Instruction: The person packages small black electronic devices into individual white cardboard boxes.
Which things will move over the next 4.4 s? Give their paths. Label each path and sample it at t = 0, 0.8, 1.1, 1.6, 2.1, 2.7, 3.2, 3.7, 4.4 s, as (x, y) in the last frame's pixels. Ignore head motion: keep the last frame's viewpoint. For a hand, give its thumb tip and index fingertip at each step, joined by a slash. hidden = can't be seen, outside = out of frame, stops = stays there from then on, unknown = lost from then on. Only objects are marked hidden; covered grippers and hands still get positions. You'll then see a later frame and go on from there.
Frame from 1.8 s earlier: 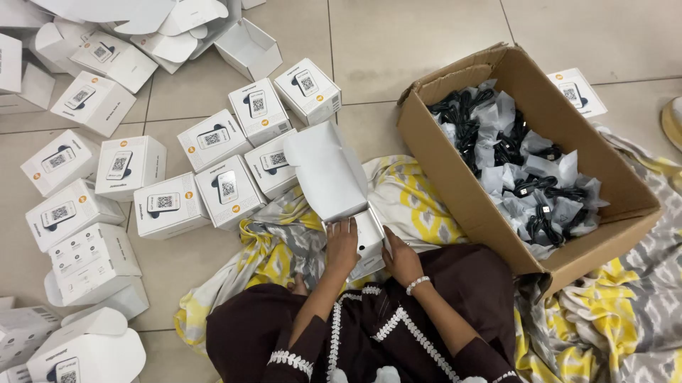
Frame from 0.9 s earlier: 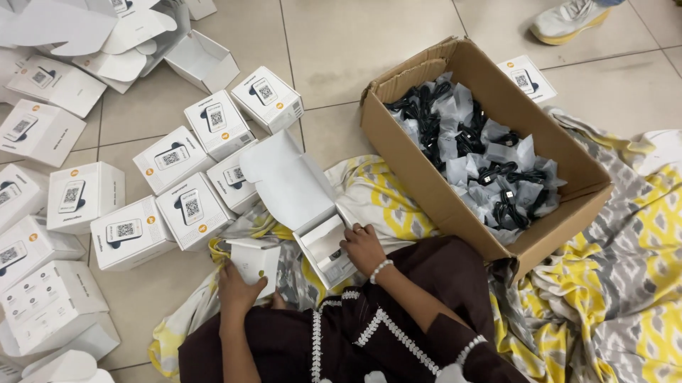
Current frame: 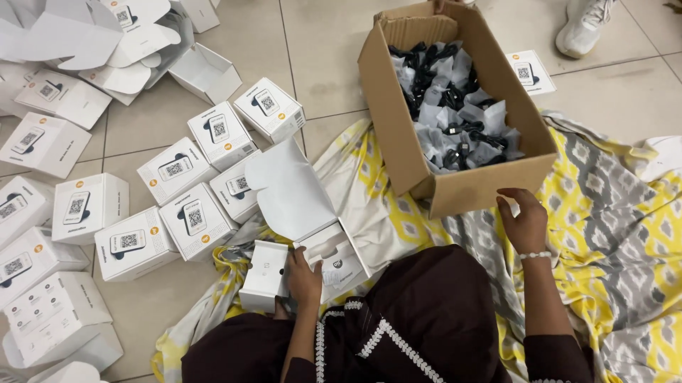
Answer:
coiled black USB cable: hidden (449, 148) (441, 148) (329, 246) (326, 249) (327, 250) (321, 253) (324, 254) (328, 254)
small translucent plastic pouch: hidden hidden hidden hidden hidden (418, 153) (392, 194) (338, 257) (343, 274)
left hand: (321, 262)/(302, 248) (320, 264)/(303, 249) (323, 265)/(307, 257) (325, 267)/(309, 256) (322, 269)/(312, 260) (323, 270)/(311, 259) (344, 252)/(332, 233) (346, 272)/(342, 262) (343, 283)/(329, 274)
right hand: (500, 200)/(501, 192) (442, 165)/(438, 164) (459, 162)/(465, 151) (335, 248)/(336, 240) (418, 174)/(419, 169) (418, 167)/(414, 142) (408, 205)/(408, 189) (339, 248)/(337, 234) (347, 264)/(349, 261)

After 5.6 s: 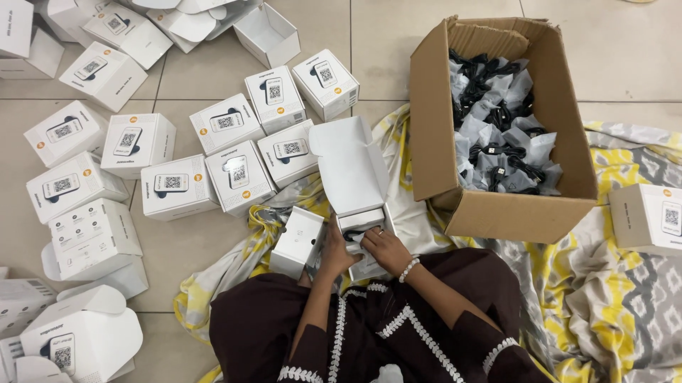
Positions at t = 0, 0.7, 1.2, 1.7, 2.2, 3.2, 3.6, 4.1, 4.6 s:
white cardboard insert: (298, 243) (298, 243) (298, 243) (298, 243) (294, 218) (384, 236) (375, 227) stops
small translucent plastic pouch: (357, 247) (364, 232) (365, 234) (365, 228) (367, 231) hidden hidden hidden hidden
left hand: (365, 255)/(332, 211) (357, 242)/(337, 210) (356, 245)/(338, 210) (359, 247)/(333, 212) (308, 241)/(271, 212) (357, 242)/(348, 220) (350, 228)/(343, 216) (360, 229)/(346, 218) (366, 237)/(338, 209)
right hand: (369, 250)/(364, 243) (365, 245)/(363, 240) (372, 244)/(370, 233) (373, 241)/(374, 234) (388, 228)/(391, 225) (416, 230)/(401, 216) (407, 211)/(392, 206) (392, 218)/(397, 197) (395, 245)/(391, 195)

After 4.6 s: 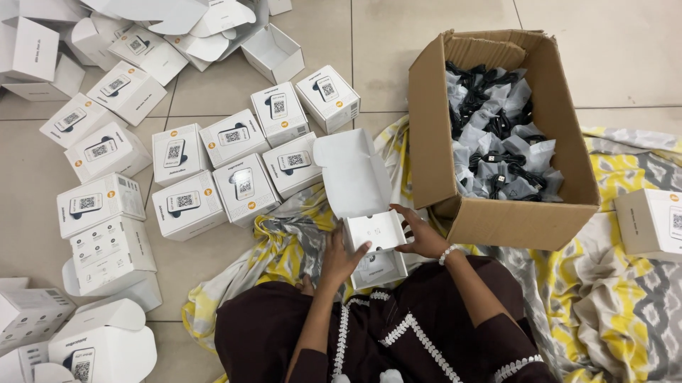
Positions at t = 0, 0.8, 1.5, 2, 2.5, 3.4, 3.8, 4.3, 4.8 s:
white product box with QR picture: (367, 226) (366, 229) (367, 228) (367, 227) (364, 226) (376, 239) (374, 244) (378, 243) (375, 252)
left hand: (368, 246)/(340, 221) (350, 268)/(338, 225) (361, 246)/(339, 221) (359, 239)/(346, 226) (351, 235)/(331, 214) (355, 265)/(338, 218) (361, 251)/(339, 223) (362, 245)/(343, 224) (356, 287)/(341, 244)
right hand: (396, 253)/(390, 204) (397, 253)/(380, 210) (397, 251)/(383, 207) (388, 241)/(383, 216) (383, 234)/(394, 211) (410, 198)/(388, 201) (413, 235)/(393, 209) (402, 250)/(397, 229) (402, 271)/(401, 226)

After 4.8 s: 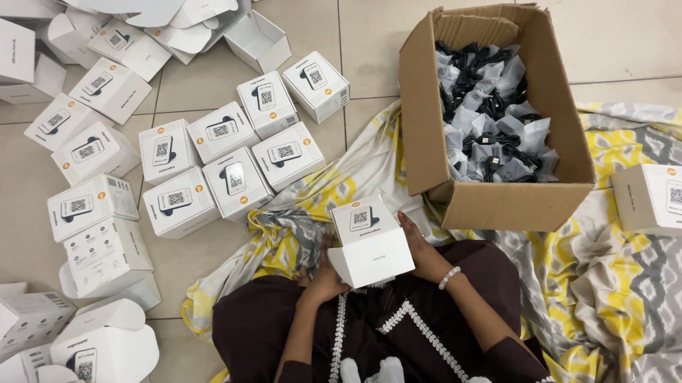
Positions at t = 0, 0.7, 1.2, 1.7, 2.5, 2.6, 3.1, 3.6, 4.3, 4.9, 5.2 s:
white product box with QR picture: (370, 243) (370, 237) (369, 207) (372, 230) (371, 236) (372, 236) (374, 240) (375, 244) (379, 253) (380, 252) (384, 259)
left hand: (352, 277)/(336, 235) (350, 238)/(344, 222) (355, 204)/(308, 163) (351, 253)/(330, 196) (353, 243)/(336, 208) (352, 242)/(335, 208) (357, 239)/(341, 211) (362, 254)/(342, 211) (355, 260)/(355, 226) (356, 272)/(357, 237) (365, 278)/(361, 248)
right hand: (398, 260)/(396, 216) (389, 226)/(391, 189) (400, 182)/(403, 165) (401, 213)/(397, 187) (398, 226)/(399, 196) (398, 226)/(399, 199) (399, 230)/(400, 201) (402, 232)/(399, 205) (406, 252)/(401, 212) (402, 276)/(397, 237) (404, 261)/(413, 228)

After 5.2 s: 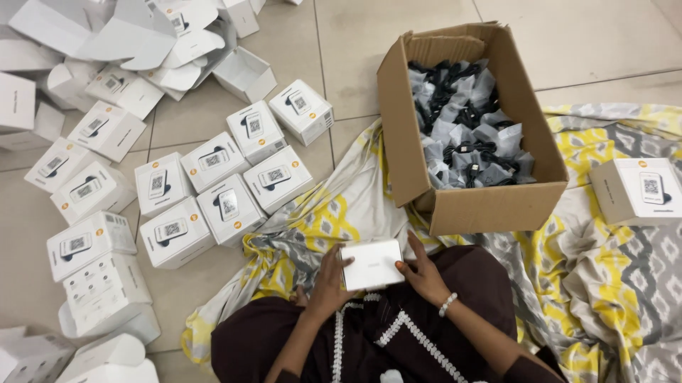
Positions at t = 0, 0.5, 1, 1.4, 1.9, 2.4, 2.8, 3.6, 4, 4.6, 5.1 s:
white product box with QR picture: (372, 265) (575, 184) (574, 206) (583, 190) stops
white product box with QR picture: (278, 180) (278, 180) (278, 180) (282, 172) (290, 174) (353, 230) (348, 239) (348, 245) (351, 238) (339, 219) (357, 230)
large brown carton of cables: (470, 130) (470, 130) (470, 130) (470, 130) (470, 130) (470, 130) (470, 130) (470, 130) (470, 130) (475, 128) (489, 137)
left hand: (360, 290)/(353, 260) (389, 318)/(390, 299) (314, 280)/(316, 267) (294, 198)/(272, 173) (301, 197)/(273, 155) (369, 260)/(323, 233) (341, 254)/(322, 249) (326, 251)/(318, 248) (347, 268)/(316, 240) (326, 224)/(314, 215) (335, 234)/(329, 221)
right hand: (395, 268)/(401, 237) (603, 281)/(559, 260) (613, 230)/(604, 238) (566, 247)/(592, 238) (545, 271)/(560, 258) (370, 240)/(382, 218) (388, 233)/(379, 242) (378, 278)/(378, 282) (382, 240)/(377, 242) (444, 190)/(446, 186) (483, 217)/(482, 185)

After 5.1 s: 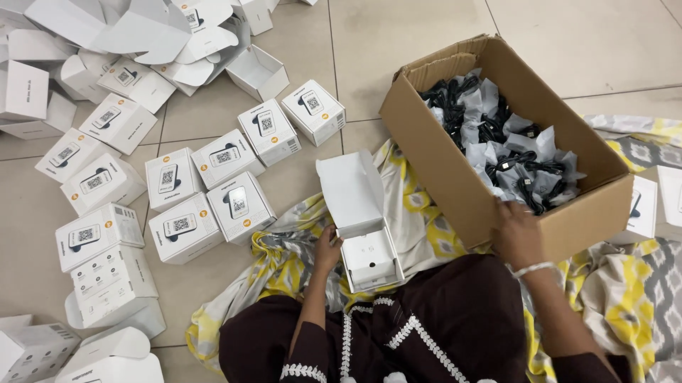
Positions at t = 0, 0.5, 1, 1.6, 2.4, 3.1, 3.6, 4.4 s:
white cardboard insert: (367, 251) (369, 248) (304, 245) (296, 258) stops
coiled black USB cable: hidden hidden hidden hidden (523, 158) (475, 170) (360, 241) (361, 237)
left hand: (343, 237)/(337, 224) (352, 237)/(338, 221) (316, 262)/(285, 240) (362, 260)/(343, 223) (364, 256)/(332, 227) (366, 257)/(335, 230) (364, 256)/(334, 229) (361, 254)/(330, 230)
right hand: (495, 229)/(495, 197) (392, 259)/(370, 223) (405, 246)/(411, 235) (433, 223)/(434, 212) (519, 162)/(519, 156) (481, 177)/(479, 165) (367, 236)/(367, 236) (492, 152)/(468, 132)

